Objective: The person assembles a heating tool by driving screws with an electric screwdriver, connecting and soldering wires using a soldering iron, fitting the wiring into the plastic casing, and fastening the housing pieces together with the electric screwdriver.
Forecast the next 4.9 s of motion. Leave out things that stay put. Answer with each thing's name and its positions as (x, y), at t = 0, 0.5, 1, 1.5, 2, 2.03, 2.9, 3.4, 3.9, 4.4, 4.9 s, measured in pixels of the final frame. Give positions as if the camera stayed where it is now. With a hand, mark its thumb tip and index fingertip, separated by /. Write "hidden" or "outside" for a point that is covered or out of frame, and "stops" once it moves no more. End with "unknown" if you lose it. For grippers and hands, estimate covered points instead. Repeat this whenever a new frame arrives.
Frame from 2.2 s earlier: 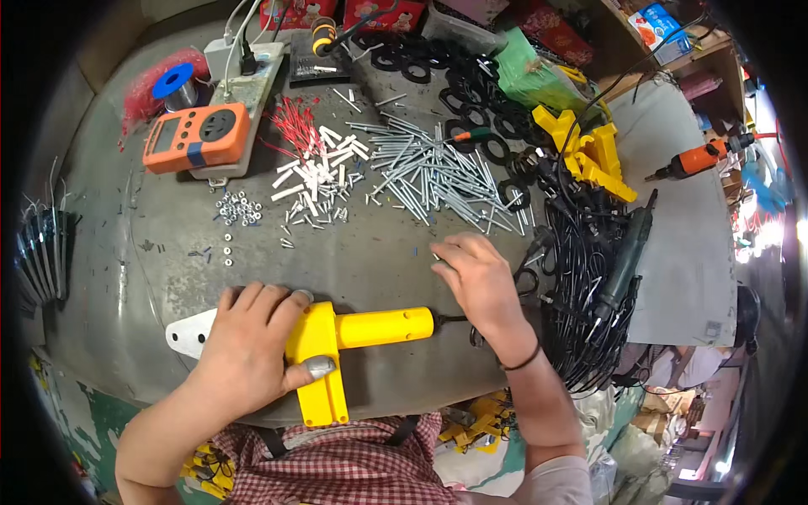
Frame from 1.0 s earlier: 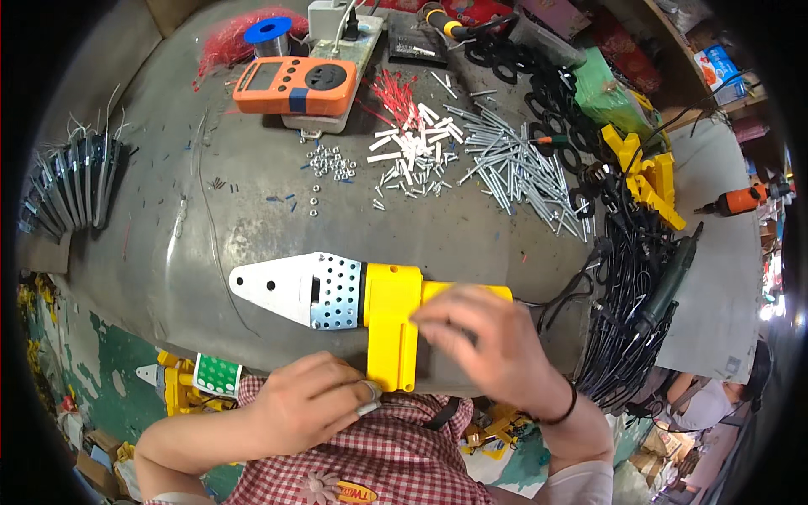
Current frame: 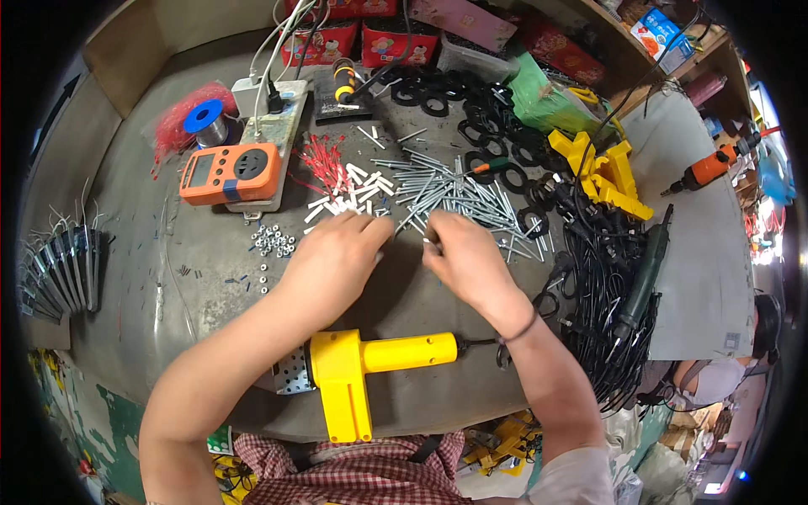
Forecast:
yellow heating tool with metal plate and black cord: (337, 361) (337, 361) (352, 350) (374, 359) (374, 359) (374, 359) (384, 378) (393, 379) (402, 392) (332, 371) (323, 365)
dark green electric screwdriver: (644, 278) (644, 278) (644, 278) (644, 278) (644, 278) (644, 278) (644, 278) (644, 278) (651, 275) (594, 357) (516, 375)
long silver bolt: hidden hidden hidden hidden (445, 388) (434, 399) (366, 369) (365, 369) hidden hidden hidden
left hand: (378, 267)/(378, 242) (411, 333)/(429, 305) (419, 375)/(437, 346) (403, 338)/(417, 312) (408, 244)/(431, 220) (402, 255)/(422, 231) (338, 330)/(357, 312) (346, 340)/(370, 321) (361, 365)/(359, 346) (403, 391)/(413, 350) (404, 387)/(405, 357)
right hand: (433, 248)/(436, 240) (435, 382)/(434, 357) (447, 371)/(446, 360) (428, 199)/(426, 187) (462, 384)/(447, 379) (455, 392)/(443, 386) (398, 390)/(398, 379) (397, 383)/(396, 371) (630, 290)/(660, 278) (570, 374)/(566, 287) (491, 432)/(500, 339)

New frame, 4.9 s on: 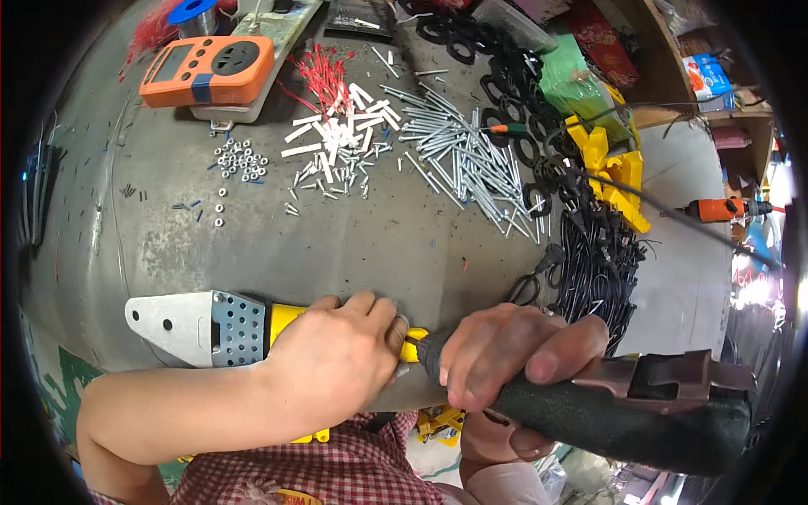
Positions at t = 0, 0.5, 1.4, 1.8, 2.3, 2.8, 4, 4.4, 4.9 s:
yellow heating tool with metal plate and black cord: (290, 333) (295, 339) (296, 342) (324, 304) (320, 339) (305, 352) (326, 368) (329, 371) (340, 368)
dark green electric screwdriver: (593, 407) (587, 440) (548, 489) outside outside outside (479, 467) (503, 490) (539, 340)
left hand: (380, 363)/(383, 327) (379, 371)/(388, 328) (377, 361)/(391, 328) (411, 312)/(412, 280) (342, 376)/(357, 281) (316, 385)/(361, 306) (307, 396)/(353, 372) (309, 397)/(343, 365) (281, 397)/(295, 315)
right hand: (518, 452)/(551, 348) (523, 477)/(573, 353) outside/(521, 400) outside/(484, 463) outside/(433, 493) outside (405, 452)/(383, 351) (504, 499)/(542, 351) (606, 335)/(590, 308)

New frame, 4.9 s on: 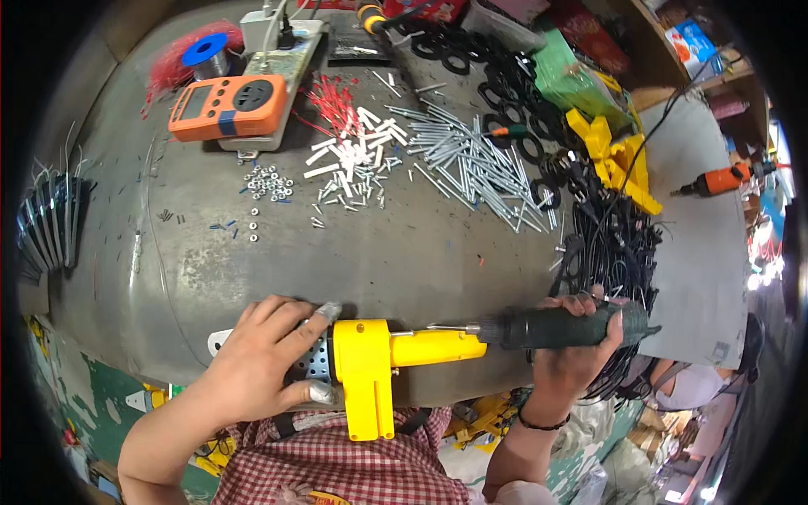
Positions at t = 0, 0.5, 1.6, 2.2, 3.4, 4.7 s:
dark green electric screwdriver: (555, 327) (547, 327) (550, 334) (546, 329) (516, 319) (492, 366)
left hand: (313, 394)/(323, 316) (304, 391)/(323, 317) (330, 396)/(327, 319) (329, 395)/(327, 321) (305, 363)/(334, 302) (316, 399)/(316, 325)
right hand: (621, 316)/(603, 291) (607, 316)/(587, 287) (613, 321)/(596, 292) (609, 309)/(589, 281) (567, 300)/(549, 277) (553, 348)/(521, 309)

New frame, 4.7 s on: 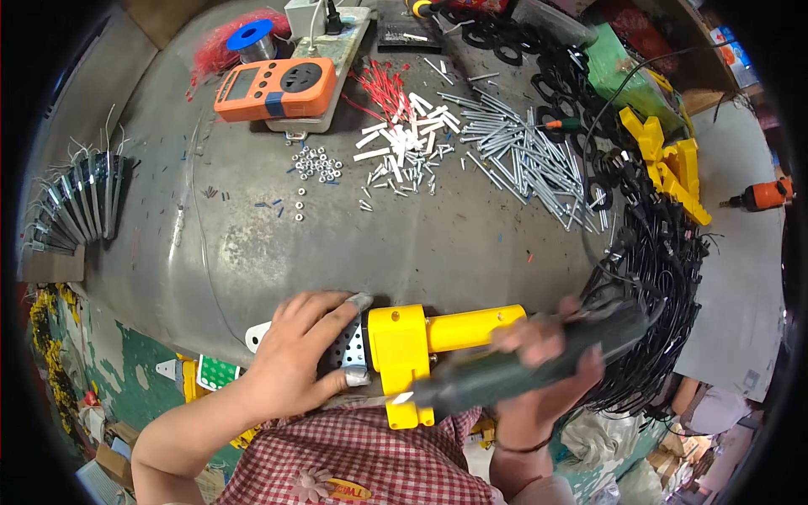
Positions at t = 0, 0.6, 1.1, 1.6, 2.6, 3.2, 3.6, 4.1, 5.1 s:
yellow heating tool with metal plate and black cord: (398, 341) (392, 339) (412, 330) (408, 331) (405, 331) (403, 329) (399, 330) (394, 331) (414, 330)
dark green electric screwdriver: (530, 362) (571, 314) (568, 311) (569, 319) (570, 319) (569, 319) (568, 319) (565, 319) (578, 316)
left hand: (348, 380)/(356, 304) (343, 380)/(360, 306) (321, 288)/(311, 241) (341, 319)/(327, 304) (339, 331)/(349, 314) (335, 345)/(346, 328) (327, 335)/(333, 315) (334, 324)/(320, 308) (356, 322)/(367, 306)
right hand: (594, 350)/(566, 305) (637, 301)/(620, 265) (630, 297)/(614, 269) (633, 310)/(618, 274) (634, 314)/(620, 275) (633, 309)/(619, 274) (633, 311)/(618, 274) (630, 316)/(617, 282) (637, 310)/(627, 272)

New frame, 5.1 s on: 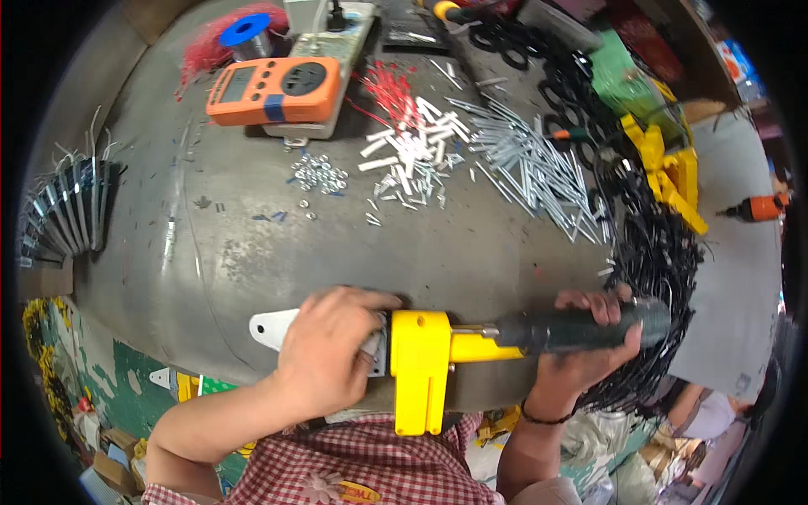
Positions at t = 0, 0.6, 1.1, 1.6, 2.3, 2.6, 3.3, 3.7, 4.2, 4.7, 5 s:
yellow heating tool with metal plate and black cord: (420, 346) (400, 342) (415, 340) (407, 340) (408, 338) (407, 344) (394, 339) (344, 315) (148, 259) stops
dark green electric screwdriver: (581, 328) (576, 363) (568, 362) (566, 360) (566, 366) (566, 368) (625, 327) (681, 308) stops
left hand: (362, 341)/(375, 327) (361, 376)/(382, 306) (302, 263)/(299, 233) (344, 368)/(337, 365) (358, 374)/(361, 360) (355, 378)/(360, 364) (341, 368)/(330, 338) (295, 340)/(285, 314) (134, 285)/(132, 283) (236, 409)/(225, 386) (254, 414)/(248, 390)
right hand: (639, 325)/(630, 288) (635, 362)/(628, 326) (628, 364)/(620, 319) (629, 359)/(619, 321) (626, 365)/(617, 334) (627, 372)/(618, 337) (666, 311)/(640, 284) (625, 262)/(623, 250) (322, 38)/(332, 33) (295, 81)/(311, 39) (255, 405)/(240, 389)

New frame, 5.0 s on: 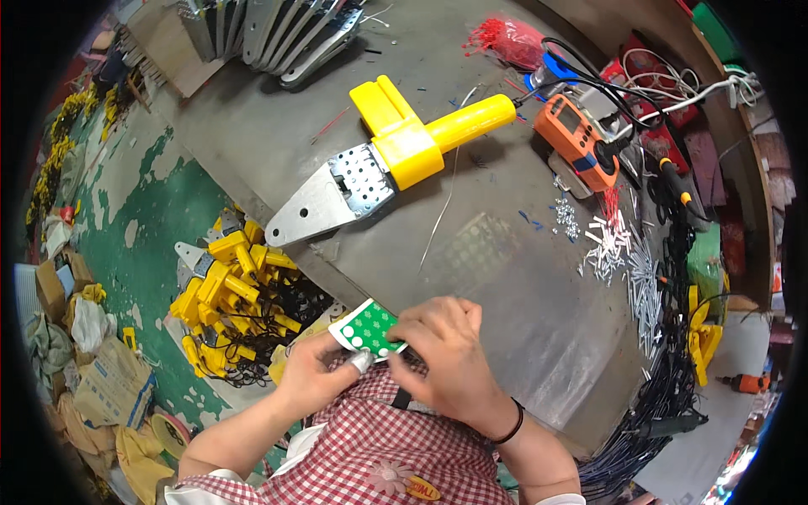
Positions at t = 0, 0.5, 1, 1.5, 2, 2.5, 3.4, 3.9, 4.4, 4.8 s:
yellow heating tool with metal plate and black cord: (408, 153) (408, 153) (415, 161) (201, 248) (142, 307) hidden hidden hidden hidden hidden
black plastic ring: hidden hidden hidden hidden hidden (561, 346) (567, 382) (577, 367) (534, 342) (538, 350)
metal heating plate with white wires: (322, 50) (322, 50) (322, 50) (322, 50) (322, 50) (322, 50) (492, 313) (486, 314) (490, 319) (505, 325)
yellow plastic casing half: hidden hidden hidden hidden hidden hidden (699, 361) (699, 361) (699, 361) (686, 339)
left hand: (364, 362)/(369, 336) (341, 348)/(338, 328) (359, 204)/(355, 165) (116, 144)/(123, 110) (192, 327)/(192, 314) (267, 115)/(248, 84) (534, 355)/(554, 349) (538, 348)/(556, 344) (504, 366)/(553, 337) (519, 386)/(552, 347)
right hand: (398, 356)/(402, 334) (405, 318)/(406, 308) (608, 134)/(608, 123) (668, 292)/(666, 292) (667, 312)/(672, 310) (554, 363)/(564, 350) (547, 398)/(583, 375) (565, 390)/(593, 347) (606, 355)/(630, 314) (687, 322)/(692, 326)

